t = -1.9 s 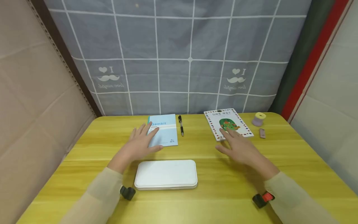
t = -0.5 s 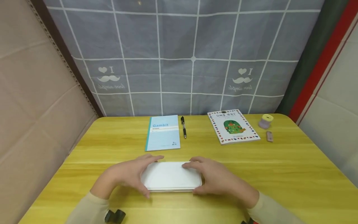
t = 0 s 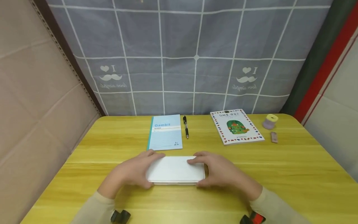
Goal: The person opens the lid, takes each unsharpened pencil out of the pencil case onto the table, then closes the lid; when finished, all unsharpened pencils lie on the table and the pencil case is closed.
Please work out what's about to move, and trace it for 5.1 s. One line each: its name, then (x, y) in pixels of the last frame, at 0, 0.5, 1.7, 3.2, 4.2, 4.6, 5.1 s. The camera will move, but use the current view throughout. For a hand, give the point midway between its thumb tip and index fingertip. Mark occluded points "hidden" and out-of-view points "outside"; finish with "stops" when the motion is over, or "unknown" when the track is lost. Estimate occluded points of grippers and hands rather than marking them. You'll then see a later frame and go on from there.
left hand: (157, 170) (158, 170) (156, 169) (151, 163) stops
right hand: (191, 175) (192, 175) (195, 168) (200, 147) (194, 167) stops

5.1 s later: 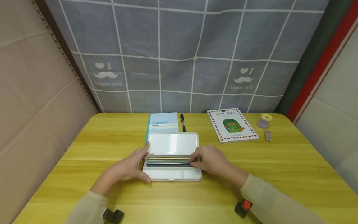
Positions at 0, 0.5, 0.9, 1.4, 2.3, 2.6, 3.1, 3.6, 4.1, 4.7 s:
black unsharpened pencil: (171, 164) (172, 162) (187, 156) (206, 151) (222, 153) (224, 153) (227, 150) stops
right hand: (190, 165) (195, 163) (207, 156) (224, 151) (239, 154) (242, 155) (244, 151) (242, 150) (244, 150) (239, 146)

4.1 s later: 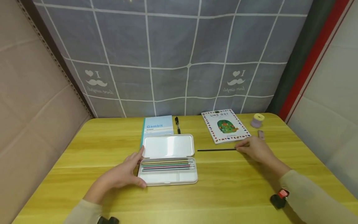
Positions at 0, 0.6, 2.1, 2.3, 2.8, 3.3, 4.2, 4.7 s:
yellow unsharpened pencil: (168, 163) (168, 163) (168, 163) (167, 163) (167, 163) (167, 164) (168, 165) (176, 158)
right hand: (238, 150) (233, 146) (184, 162) (183, 162) (183, 164) (183, 166) (188, 164) (197, 158)

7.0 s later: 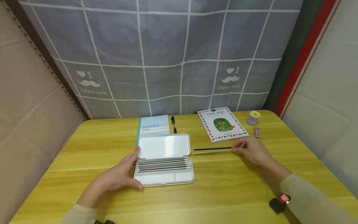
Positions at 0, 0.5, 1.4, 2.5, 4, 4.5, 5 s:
right hand: (233, 151) (234, 153) (233, 153) (225, 139) (184, 164) (181, 166) (180, 167)

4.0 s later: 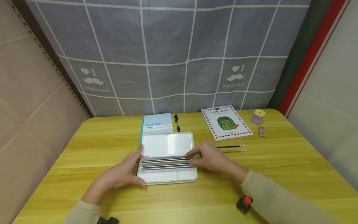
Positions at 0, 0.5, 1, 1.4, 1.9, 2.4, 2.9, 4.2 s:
green unsharpened pencil: (167, 163) (167, 164) (167, 166) (166, 166) (167, 163) (175, 161) (190, 155) (217, 155)
right hand: (188, 162) (185, 164) (184, 165) (185, 166) (186, 162) (194, 160) (210, 156) (235, 155)

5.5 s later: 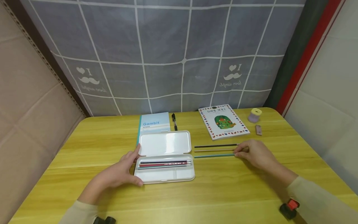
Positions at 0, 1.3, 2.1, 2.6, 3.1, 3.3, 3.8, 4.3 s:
right hand: (236, 156) (221, 145) (189, 152) (182, 162) (181, 164) (182, 164) (183, 162) (186, 160)

